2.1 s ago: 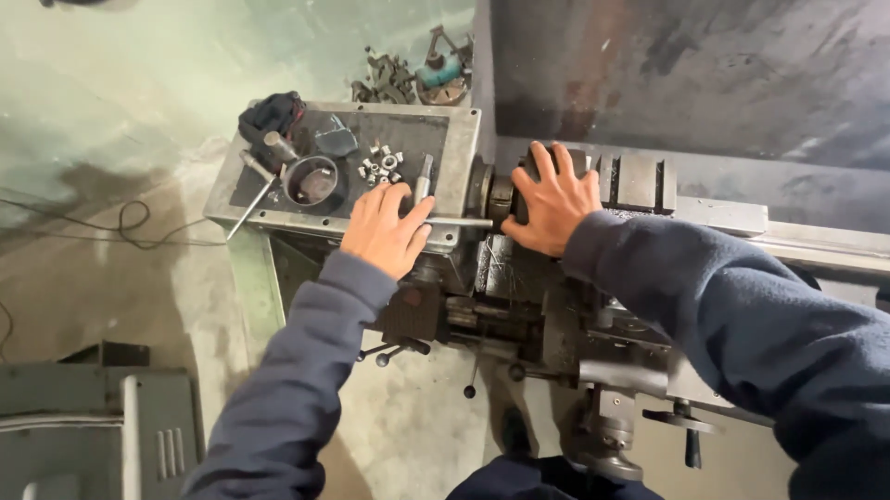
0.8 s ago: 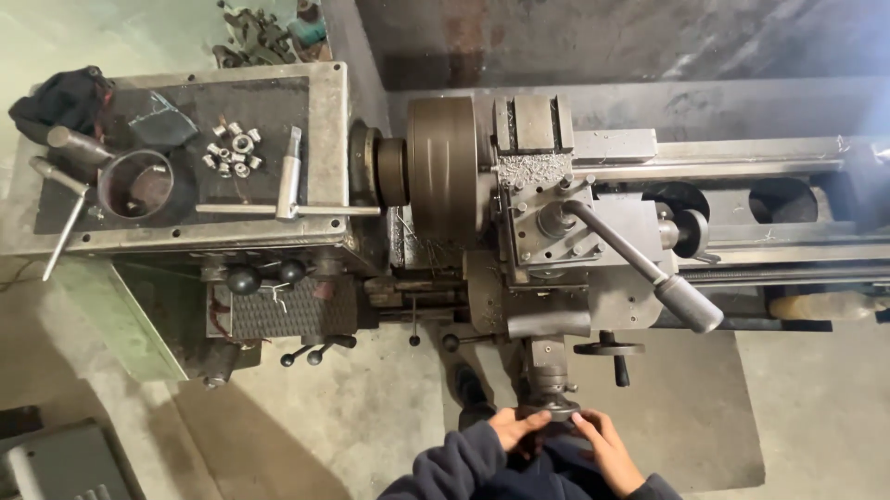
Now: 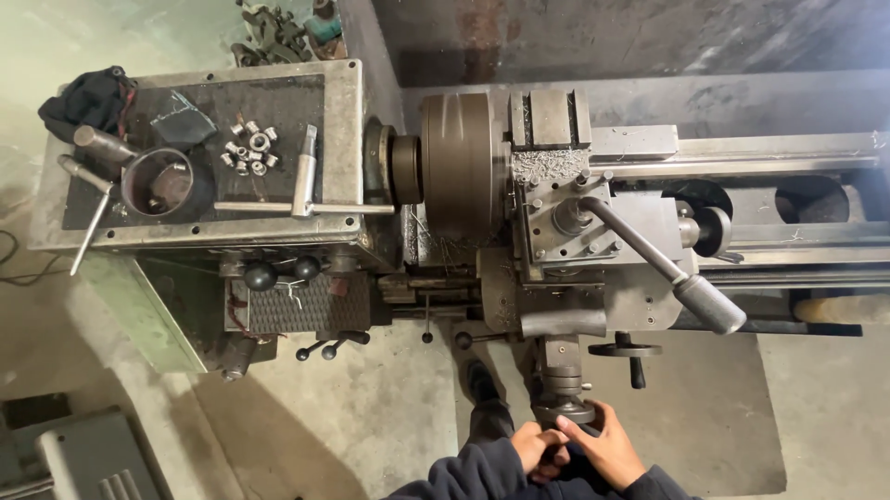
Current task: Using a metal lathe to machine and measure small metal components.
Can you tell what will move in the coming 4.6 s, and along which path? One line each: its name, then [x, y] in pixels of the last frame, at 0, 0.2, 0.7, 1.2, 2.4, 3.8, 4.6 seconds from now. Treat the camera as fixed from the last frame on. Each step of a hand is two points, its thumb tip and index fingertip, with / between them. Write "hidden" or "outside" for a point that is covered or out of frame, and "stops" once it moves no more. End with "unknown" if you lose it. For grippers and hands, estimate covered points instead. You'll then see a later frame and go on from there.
left hand: [561, 433]/[560, 448] [581, 437]/[582, 464] [556, 427]/[566, 400] [549, 419]/[558, 396] [577, 419]/[560, 392] [575, 429]/[558, 391] [553, 425]/[567, 396]
right hand: [564, 422]/[587, 400] [569, 415]/[576, 402] [595, 410]/[565, 399] [594, 408]/[573, 408] [591, 412]/[567, 414] [582, 407]/[555, 406] [582, 409]/[555, 415]

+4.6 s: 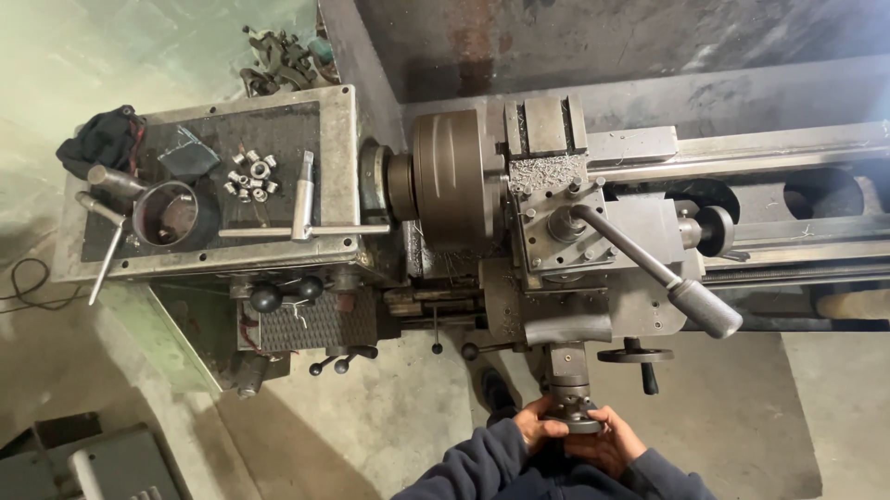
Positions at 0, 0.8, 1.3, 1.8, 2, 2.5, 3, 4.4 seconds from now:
left hand: [562, 427]/[577, 398] [587, 425]/[581, 399] [557, 421]/[574, 396] [575, 422]/[578, 394] [580, 422]/[574, 395] [584, 424]/[562, 394] [563, 421]/[562, 390] [561, 419]/[553, 390]

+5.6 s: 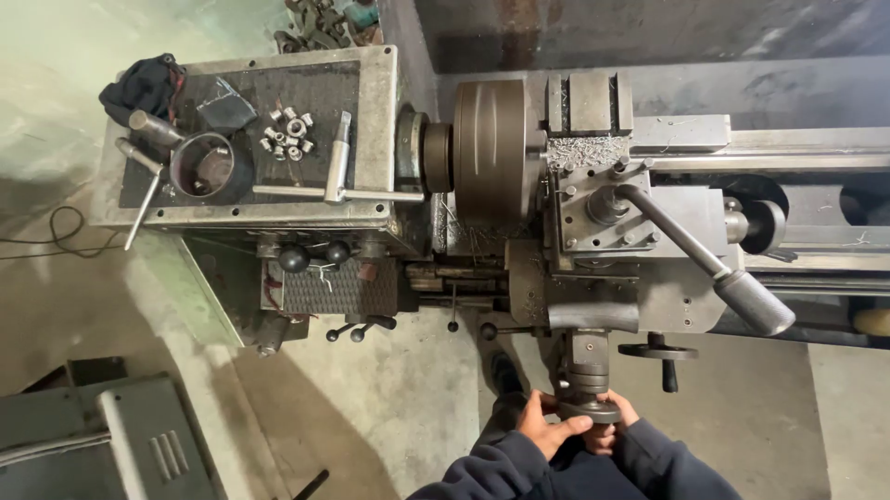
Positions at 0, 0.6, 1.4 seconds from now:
left hand: [584, 419]/[555, 401] [520, 398]/[515, 389] [441, 391]/[448, 386]
right hand: [598, 388]/[599, 419] [620, 402]/[588, 425] [578, 424]/[579, 439]

